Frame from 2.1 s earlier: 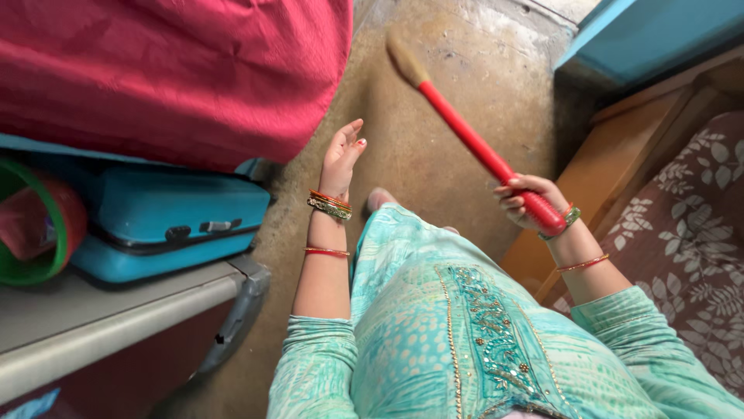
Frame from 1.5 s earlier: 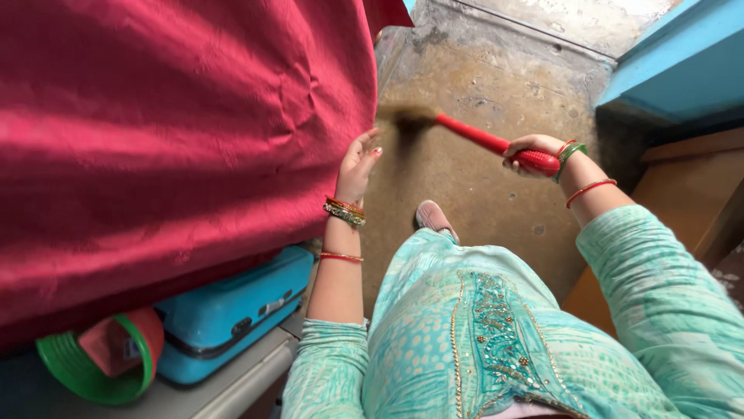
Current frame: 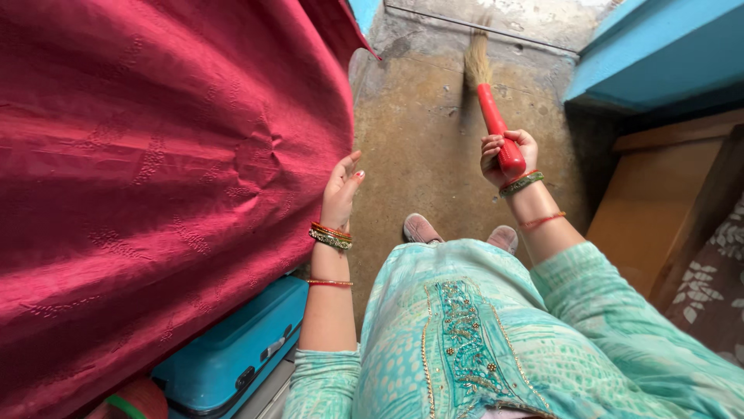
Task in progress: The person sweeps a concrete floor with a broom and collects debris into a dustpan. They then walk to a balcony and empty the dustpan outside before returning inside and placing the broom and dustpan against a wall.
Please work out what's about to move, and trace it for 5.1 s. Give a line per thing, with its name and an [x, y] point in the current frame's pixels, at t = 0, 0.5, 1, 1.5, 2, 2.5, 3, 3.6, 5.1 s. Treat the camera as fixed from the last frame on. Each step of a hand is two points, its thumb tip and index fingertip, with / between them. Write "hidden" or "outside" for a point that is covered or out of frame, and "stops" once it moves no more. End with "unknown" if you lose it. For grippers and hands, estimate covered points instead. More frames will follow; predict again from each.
grass broom with red handle: [487, 101] [477, 91] [558, 122] [572, 100] [601, 138] [566, 151] [642, 146] [612, 161] [445, 192]
left hand: [360, 175]/[358, 154] [373, 179]/[369, 157] [410, 177]/[406, 154] [423, 194]/[419, 172] [459, 177]/[456, 154] [484, 173]/[482, 149] [485, 175]/[483, 150] [482, 181]/[480, 156] [432, 217]/[428, 193]
right hand: [508, 131]/[499, 135] [502, 119]/[497, 128] [606, 178]/[587, 179] [584, 156]/[583, 148] [645, 213]/[637, 195] [580, 209]/[575, 200] [655, 204]/[650, 194] [610, 208]/[607, 210] [501, 227]/[496, 235]

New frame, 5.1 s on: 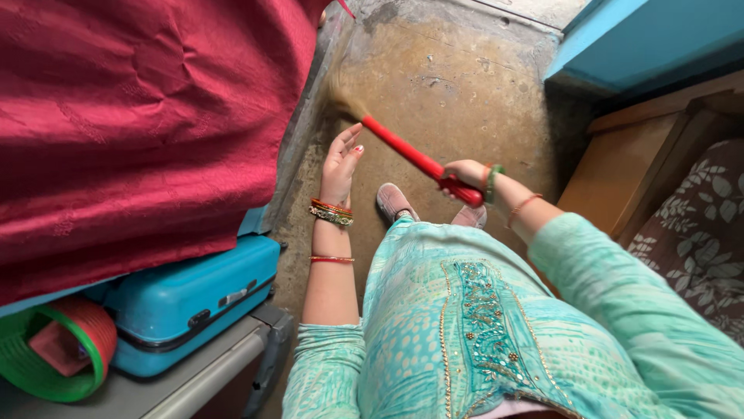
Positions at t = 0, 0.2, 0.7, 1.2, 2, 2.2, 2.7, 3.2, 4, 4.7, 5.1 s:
grass broom with red handle: [389, 137] [399, 142] [459, 120] [433, 106] [408, 133] [425, 110] [428, 129] [471, 134] [486, 154] [503, 144] [522, 123]
left hand: [361, 149]/[360, 126] [352, 160]/[350, 138] [375, 147]/[375, 125] [394, 153]/[394, 131] [404, 156]/[405, 135] [397, 166]/[397, 147] [402, 151]/[403, 131] [399, 157]/[400, 137] [405, 140]/[405, 118] [426, 112]/[425, 87] [431, 81]/[432, 58]
right hand: [440, 176]/[437, 186] [444, 179]/[447, 186] [507, 168]/[500, 175] [465, 154]/[467, 158] [446, 171]/[448, 175] [460, 155]/[461, 161] [483, 189]/[478, 185] [521, 194]/[509, 180] [578, 214]/[556, 184] [637, 191]/[590, 158] [660, 133]/[626, 119]

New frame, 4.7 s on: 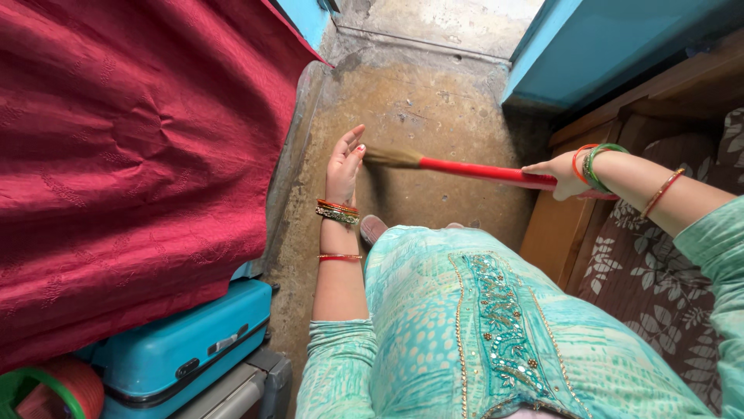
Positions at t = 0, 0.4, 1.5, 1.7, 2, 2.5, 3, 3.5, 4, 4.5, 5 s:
grass broom with red handle: [456, 168] [471, 147] [513, 47] [521, 26] [534, 3] outside outside stops
left hand: [362, 148]/[360, 127] [362, 121]/[362, 102] [300, 53]/[306, 31] [324, 20]/outside outside outside outside outside outside outside outside
right hand: [565, 196]/[523, 172] [574, 142]/[548, 134] unknown

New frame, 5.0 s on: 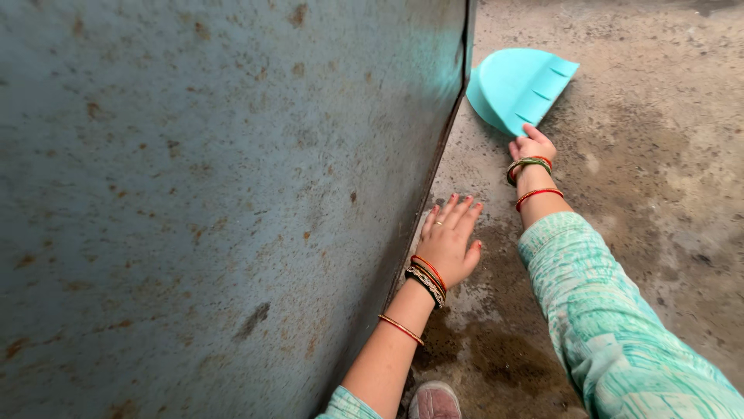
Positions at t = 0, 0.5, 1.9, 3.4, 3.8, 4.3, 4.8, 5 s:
turquoise plastic dustpan: [517, 87] [651, 141] hidden hidden hidden hidden hidden hidden
left hand: [477, 243]/[479, 206] [540, 239]/[569, 176] unknown
right hand: [521, 140]/[525, 128] [684, 228]/[694, 208] unknown

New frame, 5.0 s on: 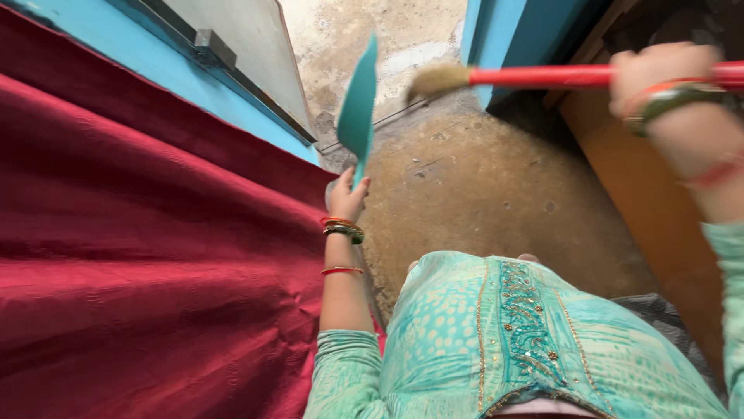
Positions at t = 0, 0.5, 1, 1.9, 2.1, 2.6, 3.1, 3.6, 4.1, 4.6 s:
grass broom with red handle: [529, 77] [544, 37] [593, 70] [545, 173] [534, 167] [493, 162] [491, 156] [464, 143] [493, 140] [427, 153]
turquoise plastic dustpan: [358, 107] [393, 119] [409, 167] [392, 220] [405, 222] [399, 219] [398, 216] [394, 199] stops
left hand: [367, 179]/[355, 165] [414, 189]/[405, 178] [439, 230]/[428, 222] [406, 263]/[399, 256] [412, 255]/[407, 251] [400, 244]/[395, 241] [395, 236]/[389, 229] [386, 220]/[378, 209] stops
right hand: [622, 89]/[633, 74] [580, 106]/[592, 86] [580, 97]/[594, 68] [551, 188]/[556, 165] [542, 178]/[539, 155] [499, 173]/[494, 153] [505, 165]/[494, 150] [463, 150]/[469, 140] [489, 154]/[491, 142] [434, 165]/[429, 149]

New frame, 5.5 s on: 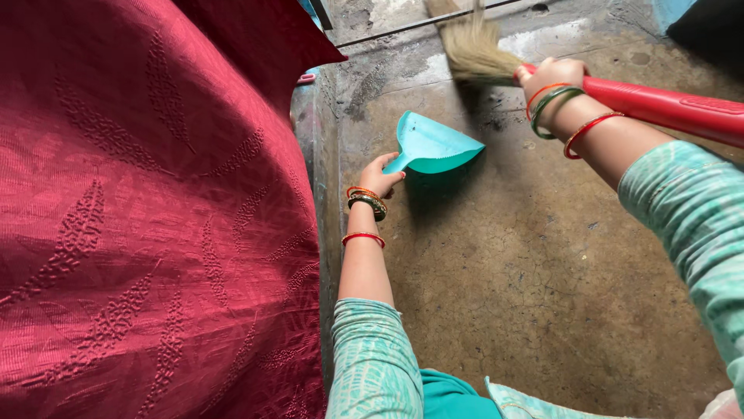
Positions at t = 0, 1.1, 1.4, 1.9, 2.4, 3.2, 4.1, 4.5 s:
grass broom with red handle: [528, 76] [500, 156] [581, 150] [516, 139] [651, 73] [618, 53] [677, 111] [689, 127]
turquoise plastic dustpan: [432, 145] [367, 106] [376, 108] [374, 107] [417, 112] [418, 149] [448, 155] [459, 150]
left hand: [402, 174]/[396, 152] [364, 151]/[367, 126] [368, 151]/[370, 127] [370, 147]/[372, 124] [387, 150]/[381, 122] [376, 174]/[373, 152] [405, 179]/[402, 158] [417, 180]/[413, 155]
right hand: [542, 94]/[525, 67] [503, 173]/[502, 141] [580, 173]/[578, 136] [521, 156]/[521, 120] [669, 106]/[655, 56] [656, 57]/[632, 38] [689, 106]/[707, 117] [733, 144]/[710, 117]

